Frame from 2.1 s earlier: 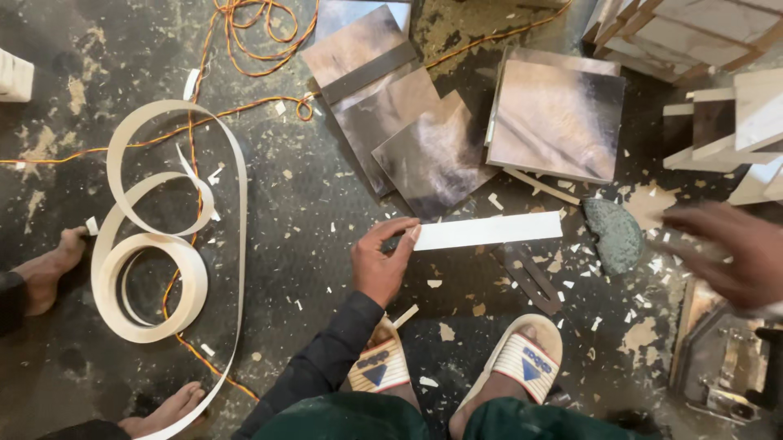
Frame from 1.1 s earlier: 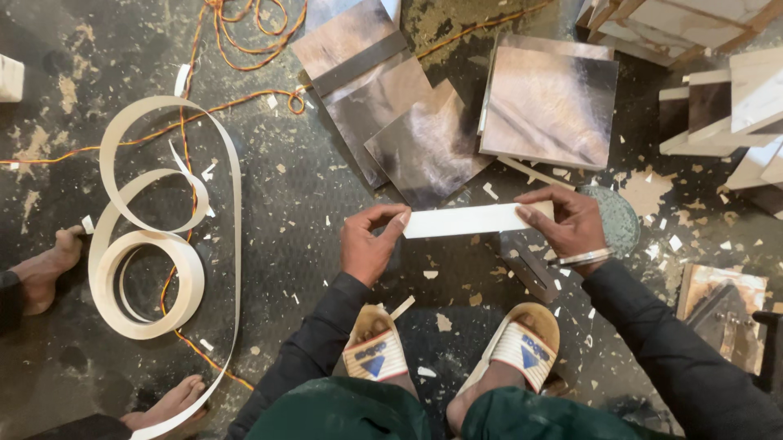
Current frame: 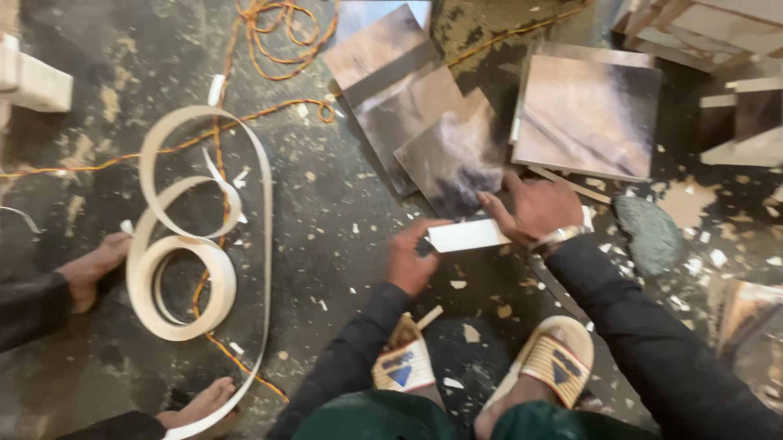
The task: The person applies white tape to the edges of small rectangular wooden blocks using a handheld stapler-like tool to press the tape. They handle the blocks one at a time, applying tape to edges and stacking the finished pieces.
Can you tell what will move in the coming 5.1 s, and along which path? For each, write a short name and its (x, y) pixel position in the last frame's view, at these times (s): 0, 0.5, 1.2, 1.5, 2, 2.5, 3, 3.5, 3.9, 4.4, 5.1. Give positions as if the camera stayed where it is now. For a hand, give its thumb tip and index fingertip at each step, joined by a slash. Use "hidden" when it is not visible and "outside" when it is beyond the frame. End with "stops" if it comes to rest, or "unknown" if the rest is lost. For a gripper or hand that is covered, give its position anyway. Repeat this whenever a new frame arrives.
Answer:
square laminated block with white taped edge: (487, 235) (517, 236) (501, 243) (500, 241) (517, 235) (504, 241) (507, 231) (512, 231) (514, 232) (512, 231) (506, 213)
flat slotted metal blade: (557, 291) (557, 291) (557, 291) (557, 291) (557, 291) (557, 291) (557, 291) (557, 291) (557, 291) (557, 291) (548, 261)
left hand: (445, 240)/(449, 218) (464, 230)/(459, 199) (454, 242)/(461, 223) (454, 241)/(464, 220) (465, 229)/(465, 207) (458, 243)/(465, 220) (457, 233)/(465, 216) (459, 234)/(466, 215) (457, 236)/(464, 216) (455, 237)/(464, 216) (459, 221)/(459, 203)
right hand: (485, 197)/(511, 187) (376, 232)/(404, 186) (500, 208)/(516, 163) (500, 202)/(512, 158) (386, 228)/(418, 184) (527, 203)/(518, 165) (587, 217)/(578, 216) (581, 214)/(587, 219) (579, 208)/(588, 225) (590, 218)/(583, 221) (532, 272)/(566, 254)

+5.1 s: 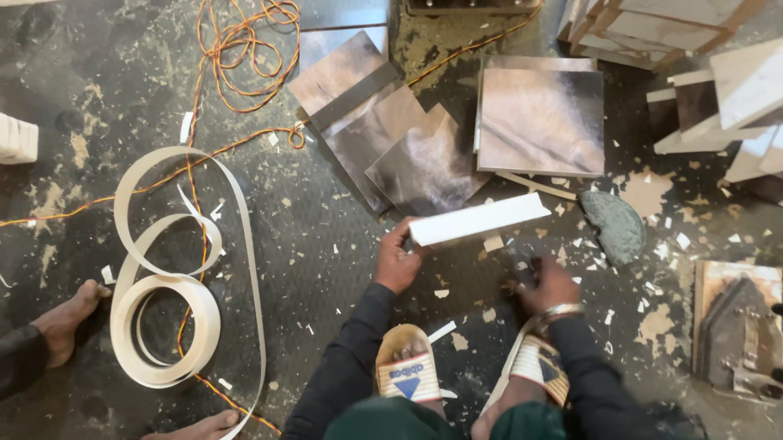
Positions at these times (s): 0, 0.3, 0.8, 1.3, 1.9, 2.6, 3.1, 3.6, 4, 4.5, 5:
square laminated block with white taped edge: (477, 221) (427, 257) (407, 220) (410, 227) (409, 246) stops
flat slotted metal blade: (524, 263) (519, 259) (513, 259) (469, 272) (464, 287) (456, 262) (453, 256) (441, 219) (445, 234) (431, 211) (402, 172)
left hand: (434, 234)/(433, 216) (416, 215)/(412, 204) (422, 165)/(397, 143) (395, 172)/(369, 153) (404, 192)/(372, 168) (404, 196)/(373, 170) (395, 191)/(378, 167) (395, 189)/(378, 166) (401, 190)/(383, 167) stops
right hand: (513, 274)/(543, 253) (515, 272)/(537, 254) (513, 273)/(530, 250) (475, 249)/(475, 235) (473, 265)/(472, 250) (471, 263)/(467, 247) (470, 259)/(464, 244) (457, 233)/(447, 219) (465, 243)/(462, 232) (454, 230)/(450, 218) (440, 201)/(428, 177)

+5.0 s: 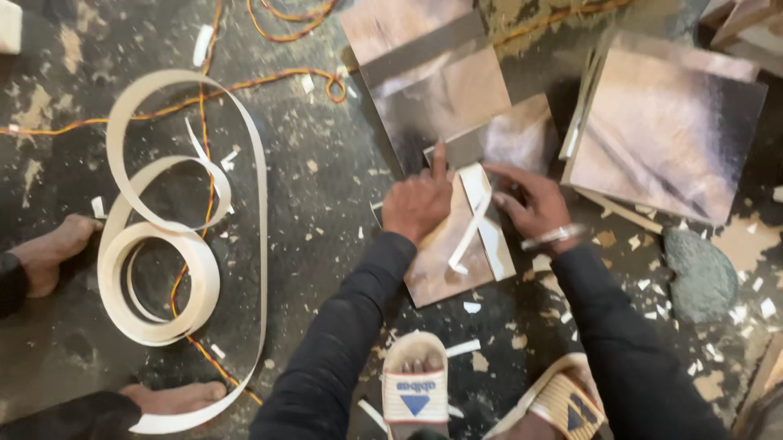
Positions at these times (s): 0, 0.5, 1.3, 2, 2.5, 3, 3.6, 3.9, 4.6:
square laminated block with white taped edge: (453, 242) (452, 244) (450, 242) (475, 284) (440, 312) (424, 314) (489, 305) (501, 250) (509, 242)
flat slotted metal blade: (504, 193) (498, 190) (603, 291) (694, 437) stops
folded green sandpaper disc: (701, 276) (701, 276) (701, 276) (668, 268) (473, 290) (471, 307) (599, 261) (616, 242) (577, 241)
left hand: (452, 176)/(437, 141) (454, 178)/(438, 142) (471, 208)/(432, 172) (473, 272)/(462, 261) (440, 307)/(439, 306) (445, 321)/(438, 327) (502, 350)/(527, 326) (520, 325)/(553, 298) (515, 259)/(465, 222)
right hand: (497, 198)/(490, 167) (492, 187)/(489, 169) (580, 258)/(586, 240) (651, 269)/(672, 261) (500, 308)/(464, 259) (491, 299)/(458, 274) (656, 255)/(583, 234) (555, 270)/(559, 224) (530, 264)/(571, 202)

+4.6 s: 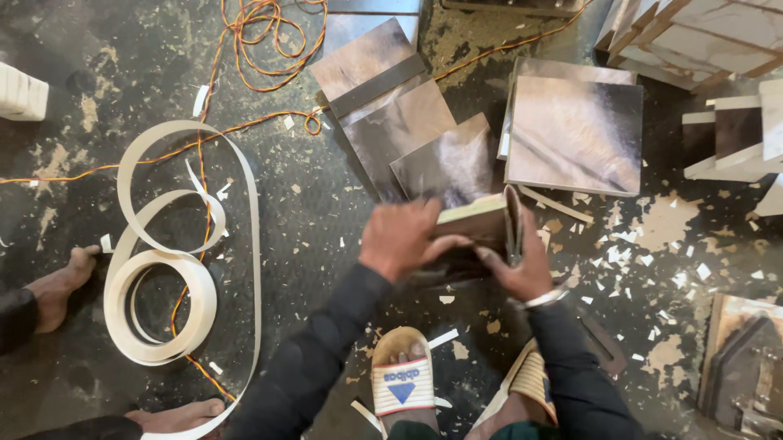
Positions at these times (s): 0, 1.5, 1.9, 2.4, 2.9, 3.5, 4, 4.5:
square laminated block with white taped edge: (462, 232) (393, 285) (383, 287) (415, 289) (426, 295) (441, 276) (443, 268) (335, 214)
folded green sandpaper disc: (513, 222) (413, 257) (402, 245) (469, 257) (512, 260) hidden hidden hidden
left hand: (467, 243)/(424, 218) (399, 291)/(367, 295) (402, 287)/(370, 290) (407, 294)/(369, 300) (405, 291)/(370, 297) (376, 274)/(367, 251) (389, 265)/(382, 230) (287, 223)/(299, 224)
right hand: (482, 249)/(508, 195) (419, 275)/(424, 234) (411, 273)/(416, 231) (447, 258)/(457, 221) (505, 256)/(516, 222) (494, 280)/(501, 252) (499, 268)/(507, 244) (447, 194)/(451, 136)

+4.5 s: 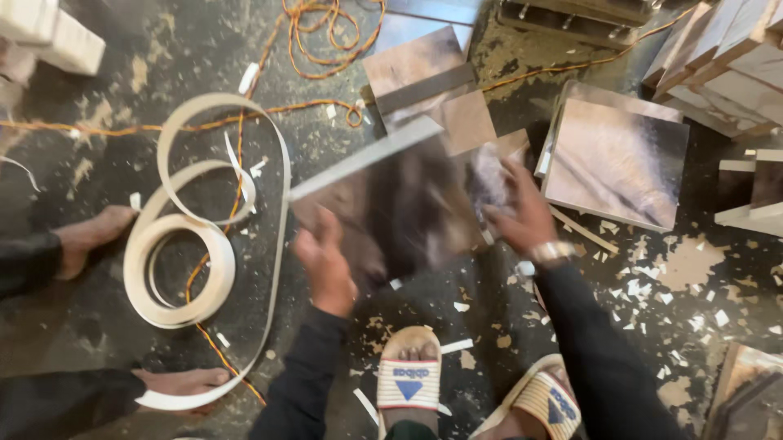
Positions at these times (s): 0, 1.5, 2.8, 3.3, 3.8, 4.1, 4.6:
square laminated block with white taped edge: (385, 208) (338, 149) (325, 100) stops
square marble-patterned laminated block: (495, 181) (492, 286) (483, 272) (481, 269) (500, 279) (503, 283) (530, 281)
roll of white edge tape: (180, 269) (180, 269) (177, 273) (183, 275) (201, 285) (199, 281) (204, 285)
left hand: (326, 210)/(335, 214) (341, 173)/(329, 188) (370, 244)/(354, 217) (450, 332)/(461, 321) (493, 284)/(479, 227) (488, 284)/(476, 244) (500, 274)/(516, 241)
right hand: (482, 206)/(495, 151) (496, 292)/(521, 259) (515, 289)/(512, 263) (513, 284)/(518, 264) (505, 281)/(513, 248) (524, 283)/(540, 242) (547, 283)/(561, 253)

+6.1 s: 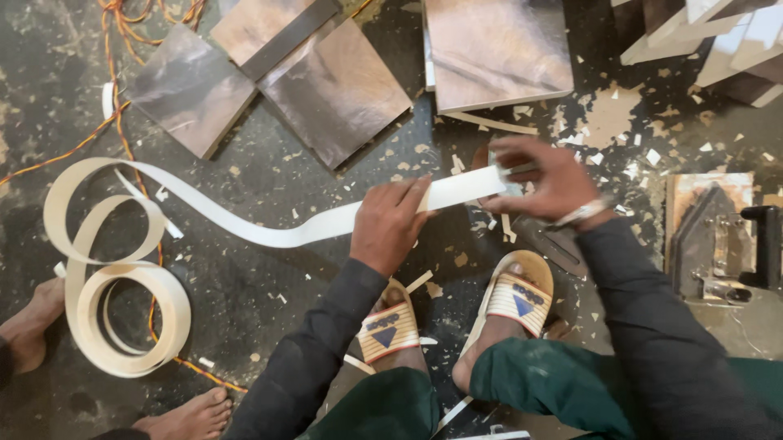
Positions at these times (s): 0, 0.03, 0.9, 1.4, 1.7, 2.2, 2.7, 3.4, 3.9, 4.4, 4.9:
square marble-patterned laminated block: (450, 198) (452, 198) (449, 203) (447, 196) (448, 205) (445, 205) (444, 209) (409, 216) (380, 223) (366, 225) (353, 229)
roll of white edge tape: (131, 318) (132, 315) (133, 317) (128, 317) (129, 316) (128, 316) (122, 316) (113, 317) (103, 319) (99, 323) (97, 324)
folded green sandpaper disc: (502, 174) (501, 173) (480, 154) stops
metal clothes iron with black handle: (719, 244) (719, 244) (710, 247) (602, 165) (549, 183) (530, 180) (498, 185) (445, 192) (399, 207) (366, 213) (336, 220)
left hand: (431, 215)/(425, 177) (430, 216)/(425, 178) (424, 217)/(425, 182) (435, 209)/(423, 178) (428, 215)/(424, 184) (428, 216)/(426, 185) (442, 221)/(433, 187) (390, 235)/(385, 198) (375, 243)/(360, 205) (362, 233)/(359, 203) (360, 235)/(342, 208)
right hand: (495, 200)/(499, 143) (509, 189)/(517, 134) (709, 215)/(728, 219) (682, 115)/(633, 135) (598, 118)/(568, 142) (571, 123)/(541, 149) (529, 130)/(520, 157) (469, 151)/(470, 171) (423, 162)/(428, 184) (391, 163)/(399, 184) (365, 167)/(375, 189)

